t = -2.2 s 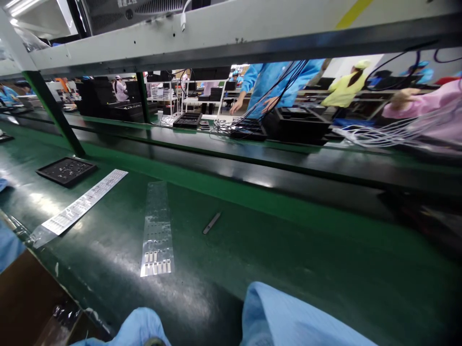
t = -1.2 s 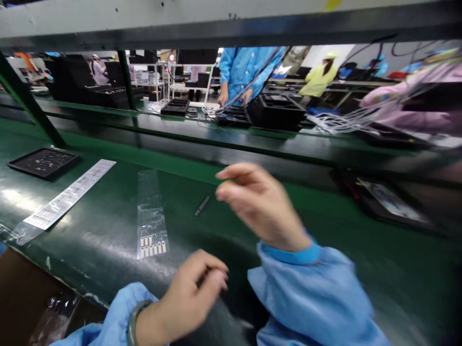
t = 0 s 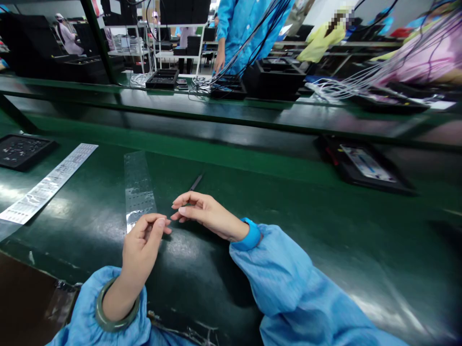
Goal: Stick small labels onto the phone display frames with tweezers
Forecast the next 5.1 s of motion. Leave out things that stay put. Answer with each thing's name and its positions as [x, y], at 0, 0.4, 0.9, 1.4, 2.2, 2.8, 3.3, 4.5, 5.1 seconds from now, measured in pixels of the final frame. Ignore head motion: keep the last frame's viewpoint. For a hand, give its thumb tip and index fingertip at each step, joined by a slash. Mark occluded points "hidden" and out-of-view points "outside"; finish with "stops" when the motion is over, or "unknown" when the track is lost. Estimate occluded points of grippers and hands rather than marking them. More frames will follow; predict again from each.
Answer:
black tweezers: [196, 183] [196, 183] [196, 183] [196, 188] [196, 195] [188, 197] [167, 205] hidden hidden
black tray with phone frame: [365, 164] [365, 164] [365, 164] [365, 164] [365, 164] [365, 164] [365, 164] [322, 150] [307, 152]
left hand: [162, 219]/[164, 219] [161, 224]/[166, 221] [182, 247]/[191, 238] [173, 246]/[184, 252] [140, 237]/[142, 215] [150, 233]/[152, 218] [152, 233]/[153, 218] [143, 227]/[145, 217] [142, 227]/[145, 217]
right hand: [178, 210]/[175, 204] [176, 209]/[174, 207] [189, 194]/[185, 191] [193, 197]/[185, 194] [201, 181]/[198, 189] [173, 200]/[177, 202] [153, 209]/[158, 209] [313, 170]/[312, 169] [310, 170]/[305, 166]

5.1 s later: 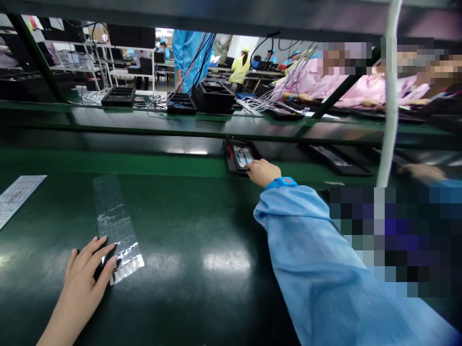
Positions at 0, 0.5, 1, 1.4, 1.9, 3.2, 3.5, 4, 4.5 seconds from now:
black tweezers: hidden hidden hidden [236, 163] [217, 237] [187, 214] [186, 220] stops
black tray with phone frame: [244, 157] [243, 158] [230, 157] [217, 156] [177, 224] [178, 270] stops
small label: hidden hidden hidden [239, 191] hidden [162, 221] [160, 226] stops
left hand: [112, 260]/[115, 247] [111, 262]/[113, 247] [110, 262]/[114, 246] [114, 263]/[115, 244] [113, 258]/[114, 243] [156, 244]/[159, 235] [156, 244]/[158, 237] [158, 236]/[159, 240] [156, 237]/[158, 241]
right hand: [249, 169]/[247, 166] [258, 164]/[262, 167] unknown

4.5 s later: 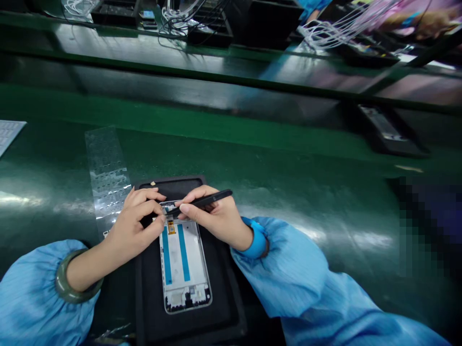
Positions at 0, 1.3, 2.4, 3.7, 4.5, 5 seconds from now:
black tweezers: [202, 201] [202, 196] [200, 197] [209, 190] [194, 194] [193, 195]
left hand: [160, 215]/[163, 219] [161, 221]/[165, 214] [160, 221]/[165, 215] [165, 222]/[172, 212] [164, 222]/[172, 206] [165, 222]/[172, 206]
right hand: [180, 209]/[184, 203] [182, 199]/[185, 196] [180, 199]/[182, 197] [187, 191]/[190, 190] [181, 197]/[180, 194] [182, 197]/[179, 194]

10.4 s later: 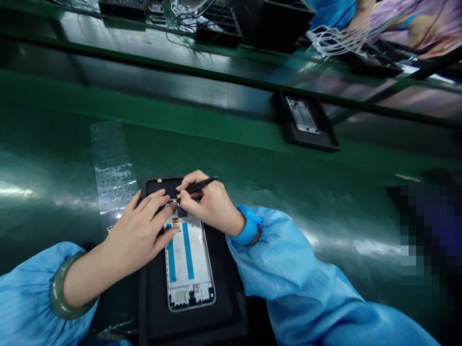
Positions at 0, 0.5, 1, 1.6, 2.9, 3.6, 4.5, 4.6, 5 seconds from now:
black tweezers: [196, 187] [195, 184] [203, 175] [271, 126] [250, 175] [179, 200] [135, 210] stops
black tray with phone frame: [190, 259] [190, 259] [191, 254] [210, 147] [179, 100] stops
black tray with phone frame: [304, 118] [304, 118] [304, 118] [304, 118] [279, 161] [195, 249] stops
left hand: [175, 227]/[175, 206] [174, 227]/[176, 206] [172, 227]/[180, 212] [164, 219]/[172, 201] [120, 209]/[125, 181] [115, 216]/[120, 183] [124, 247]/[127, 220] stops
right hand: [184, 191]/[181, 190] [181, 187]/[180, 186] [198, 181]/[198, 172] [260, 132]/[261, 139] [244, 178]/[254, 187] [152, 201]/[156, 228] [117, 223]/[129, 219] [115, 227]/[127, 222] [115, 225]/[125, 222]

